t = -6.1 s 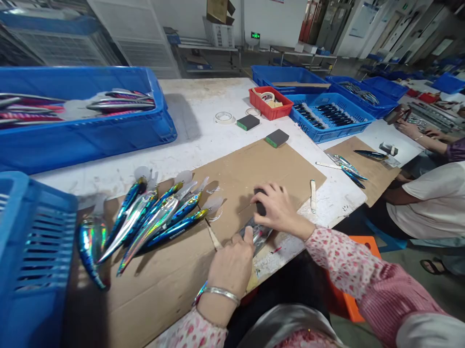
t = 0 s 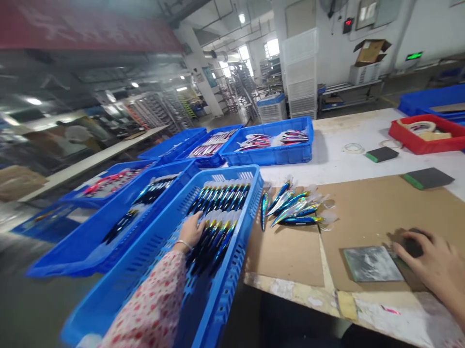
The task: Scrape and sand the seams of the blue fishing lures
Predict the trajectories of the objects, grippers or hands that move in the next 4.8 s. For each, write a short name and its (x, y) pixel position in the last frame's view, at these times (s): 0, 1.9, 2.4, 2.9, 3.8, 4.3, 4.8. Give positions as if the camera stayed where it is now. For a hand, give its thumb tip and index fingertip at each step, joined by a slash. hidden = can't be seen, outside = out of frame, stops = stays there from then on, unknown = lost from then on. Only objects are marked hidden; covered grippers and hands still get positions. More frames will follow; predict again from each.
dark sanding sponge: (412, 246) (423, 246) stops
white-handled scraping knife: outside outside outside (464, 260) (400, 237) (420, 226) (412, 228)
blue lure with red belly: (264, 209) hidden hidden (347, 248) (344, 249) (343, 246) (342, 243)
right hand: (398, 244)/(403, 239) (452, 250)/outside outside (438, 254)/(431, 248) (379, 236)/(377, 236) (393, 225)/(387, 223) (392, 222)/(381, 224)

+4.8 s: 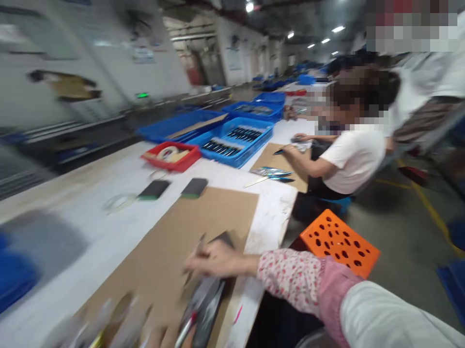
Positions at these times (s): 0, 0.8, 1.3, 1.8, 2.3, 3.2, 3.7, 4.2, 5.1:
white-handled scraping knife: (195, 259) (190, 275) (184, 276) (183, 277) (188, 271) (191, 268) (227, 277) (234, 294) (237, 300)
blue lure with red belly: (186, 330) (194, 335) (195, 333) (195, 333) (195, 332) (194, 333) (183, 329) stops
left hand: (195, 320)/(200, 303) (198, 335)/(193, 319) (197, 334)/(193, 320) (197, 332)/(193, 319) (195, 333)/(192, 320) (195, 332)/(191, 317) (188, 318)/(194, 319) (189, 314)/(196, 320) (191, 314)/(193, 324)
right hand: (182, 270)/(184, 276) (185, 298)/(194, 292) (187, 306)/(201, 296) (187, 305)/(202, 294) (187, 300)/(204, 291) (185, 295)/(198, 292) (205, 300)/(213, 294) (206, 306)/(212, 300) (210, 307)/(214, 304)

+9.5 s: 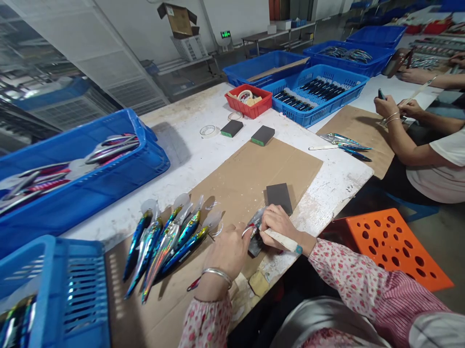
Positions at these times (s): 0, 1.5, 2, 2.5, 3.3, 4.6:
dark sanding sponge: (278, 197) (278, 197) (274, 187) (254, 193) (252, 211) (254, 205)
white-handled scraping knife: (283, 241) (308, 185) (309, 181) stops
blue lure with red belly: (244, 232) (245, 233) (247, 236) (248, 238) (253, 241) (252, 239)
right hand: (263, 230)/(265, 231) (313, 174)/(303, 169) (268, 206)/(260, 182) (244, 207)/(246, 200) (243, 209)/(245, 203) (249, 207)/(248, 204)

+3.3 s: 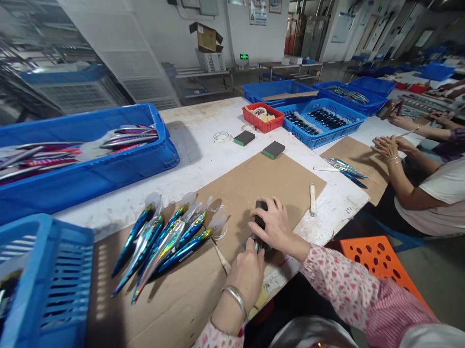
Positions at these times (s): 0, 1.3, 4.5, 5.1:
dark sanding sponge: (261, 216) (262, 210) (253, 208) (253, 209)

